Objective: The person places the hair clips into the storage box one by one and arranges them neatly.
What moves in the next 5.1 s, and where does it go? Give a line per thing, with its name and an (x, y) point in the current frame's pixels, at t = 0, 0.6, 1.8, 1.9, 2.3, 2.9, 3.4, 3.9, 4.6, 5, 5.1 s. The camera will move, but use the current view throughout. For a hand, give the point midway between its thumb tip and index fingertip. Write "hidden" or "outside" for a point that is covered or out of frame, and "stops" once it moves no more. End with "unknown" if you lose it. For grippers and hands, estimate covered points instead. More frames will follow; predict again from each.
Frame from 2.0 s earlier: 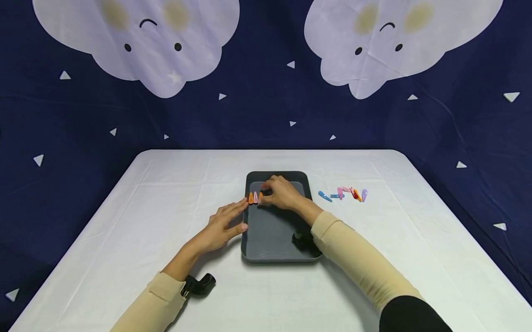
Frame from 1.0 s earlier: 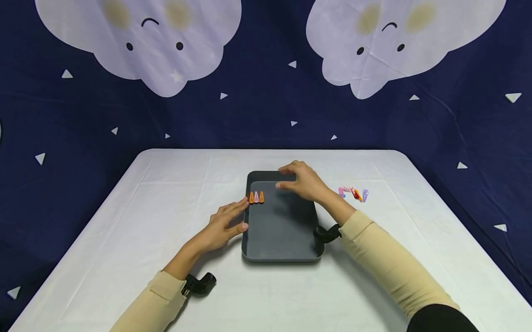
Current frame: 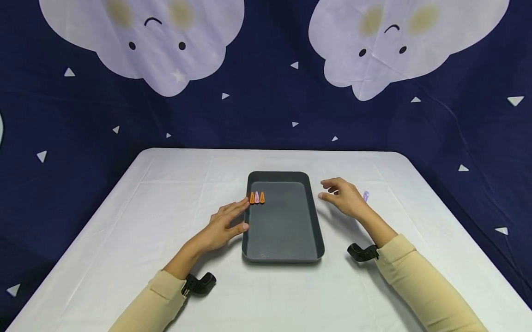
blue hair clip: hidden (323, 195) (329, 197) (329, 197) (329, 197) (329, 197) (330, 196) (327, 188) (308, 181) (293, 179) (290, 179)
right hand: (321, 189) (324, 199) (330, 195) (330, 196) (329, 197) (330, 198) (330, 195) (326, 189) (307, 181) (292, 179) (289, 180)

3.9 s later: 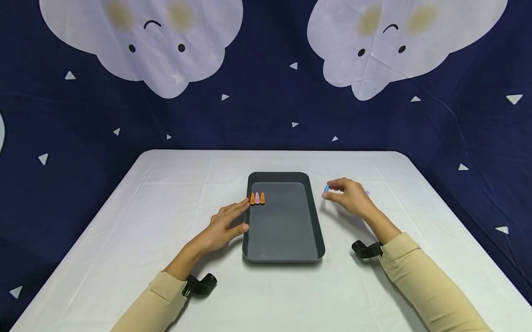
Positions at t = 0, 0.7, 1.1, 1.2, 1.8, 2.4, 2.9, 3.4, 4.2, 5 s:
blue hair clip: (327, 188) (308, 181) (293, 179) (290, 179) (277, 181) (269, 186) (268, 191) (268, 194) stops
right hand: (326, 189) (307, 181) (292, 180) (288, 180) (275, 181) (267, 186) (267, 192) (267, 196) stops

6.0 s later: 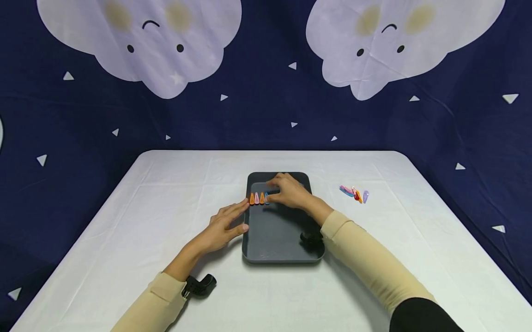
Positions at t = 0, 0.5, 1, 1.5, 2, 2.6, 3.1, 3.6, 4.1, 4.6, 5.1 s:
right hand: (266, 192) (277, 184) (300, 178) (324, 178) (344, 181) (357, 190) (361, 197) (367, 197) stops

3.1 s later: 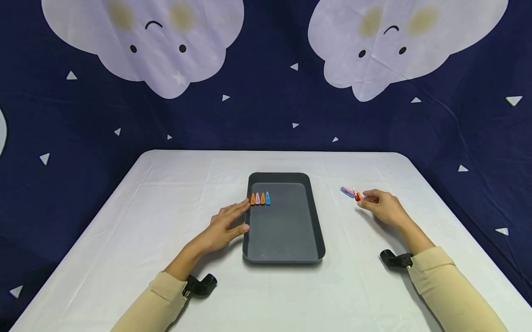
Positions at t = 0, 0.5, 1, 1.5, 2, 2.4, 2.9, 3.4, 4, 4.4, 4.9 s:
lavender hair clip: (363, 196) (366, 197) (370, 199) (371, 197) (371, 197) (370, 198) (369, 198) (369, 195) (356, 187) (342, 183) (321, 181)
right hand: (362, 198) (368, 198) (373, 198) (370, 196) (371, 197) (370, 199) (370, 198) (368, 195) (356, 186) (341, 183) (321, 181)

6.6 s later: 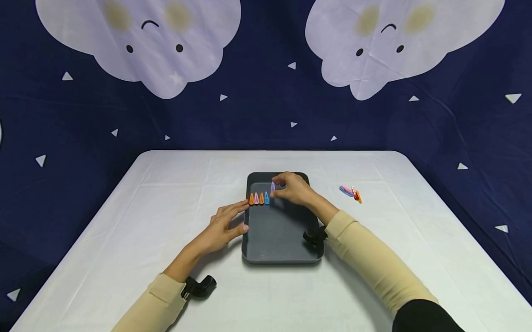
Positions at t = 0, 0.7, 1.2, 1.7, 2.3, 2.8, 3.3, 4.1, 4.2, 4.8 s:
right hand: (272, 187) (270, 192) (270, 196) (270, 197) (270, 198) (270, 198) (271, 193) (282, 183) (285, 182) (306, 178)

